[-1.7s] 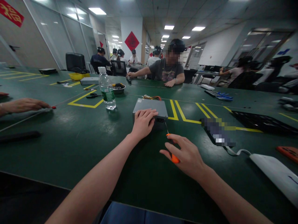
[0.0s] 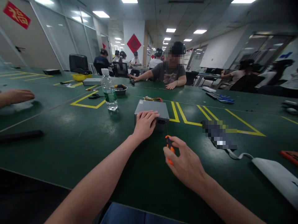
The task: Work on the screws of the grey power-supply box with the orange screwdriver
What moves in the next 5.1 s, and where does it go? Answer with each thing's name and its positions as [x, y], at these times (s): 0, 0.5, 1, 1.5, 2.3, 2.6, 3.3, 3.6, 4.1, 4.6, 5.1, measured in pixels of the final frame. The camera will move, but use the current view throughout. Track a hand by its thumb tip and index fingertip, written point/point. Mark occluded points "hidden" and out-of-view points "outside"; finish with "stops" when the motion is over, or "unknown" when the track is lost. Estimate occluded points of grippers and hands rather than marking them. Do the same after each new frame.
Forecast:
orange and black screwdriver: [169, 142] [174, 141] [175, 141] [176, 140] [174, 140] [172, 142] [172, 142] [180, 140] [171, 141] stops
right hand: [171, 152]/[164, 148] [171, 149]/[174, 146] [170, 150]/[168, 148] [175, 146]/[177, 147] [177, 150]/[172, 146] [174, 149]/[171, 147] [179, 152]/[169, 146] [181, 143]/[177, 140] [175, 149]/[168, 143] [171, 146]/[169, 144] [172, 148]/[170, 144]

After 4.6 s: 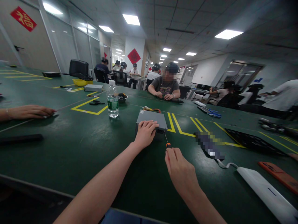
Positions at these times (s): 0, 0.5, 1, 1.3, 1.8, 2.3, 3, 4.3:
orange and black screwdriver: [169, 148] [171, 148] [172, 150] [170, 152] [165, 149] [158, 146] [160, 147] [161, 145]
right hand: [170, 154]/[168, 153] [170, 156]/[169, 153] [171, 153]/[172, 153] [170, 153]/[170, 154] [166, 152]/[165, 151] [160, 157]/[156, 147] [157, 149]/[161, 145] [160, 154]/[156, 147]

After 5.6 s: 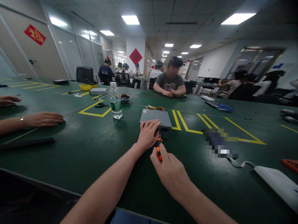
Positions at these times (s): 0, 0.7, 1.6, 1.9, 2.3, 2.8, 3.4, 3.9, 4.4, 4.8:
orange and black screwdriver: [159, 147] [166, 147] [178, 147] [182, 151] [184, 150] [183, 150] [183, 150] [176, 150] [176, 149] [178, 147]
right hand: [161, 155]/[155, 151] [163, 152]/[165, 153] [179, 156]/[179, 151] [184, 159]/[184, 155] [185, 156]/[186, 153] [184, 156]/[185, 153] [184, 156]/[185, 152] [180, 160]/[173, 155] [179, 160]/[174, 156] [180, 158]/[176, 155]

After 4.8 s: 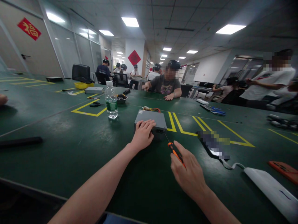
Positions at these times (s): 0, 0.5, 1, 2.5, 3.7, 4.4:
orange and black screwdriver: [172, 148] [173, 147] [172, 148] [172, 148] [164, 150] [163, 146]
right hand: [173, 159]/[169, 156] [174, 159]/[170, 155] [171, 159]/[169, 155] [171, 157]/[171, 154] [166, 160]/[164, 156] [166, 155]/[163, 152]

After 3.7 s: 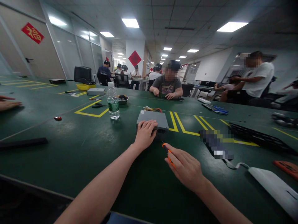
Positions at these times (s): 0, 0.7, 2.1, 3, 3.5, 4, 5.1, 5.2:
orange and black screwdriver: [166, 149] [165, 146] [159, 152] [157, 151] [157, 150] [157, 150] [164, 147] [164, 147]
right hand: [168, 160]/[167, 156] [168, 155]/[165, 151] [158, 168]/[157, 159] [157, 170]/[151, 159] [157, 170]/[152, 159] [156, 171]/[152, 160] [164, 160]/[161, 153] [163, 160]/[161, 152]

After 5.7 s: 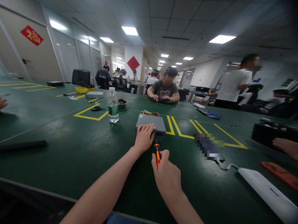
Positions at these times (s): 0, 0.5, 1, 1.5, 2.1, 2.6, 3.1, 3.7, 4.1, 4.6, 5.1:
orange and black screwdriver: [157, 150] [161, 148] [160, 152] [160, 154] [167, 158] [171, 157] [173, 152] [170, 151] [170, 152] [170, 152] [167, 153]
right hand: [155, 155]/[157, 158] [160, 152]/[162, 154] [161, 156]/[158, 152] [155, 149]/[157, 153] [164, 154]/[164, 157] [169, 153]/[168, 157] [174, 158]/[173, 153] [170, 155]/[168, 151] [173, 161]/[166, 154] [169, 156]/[170, 154] [174, 165]/[163, 152]

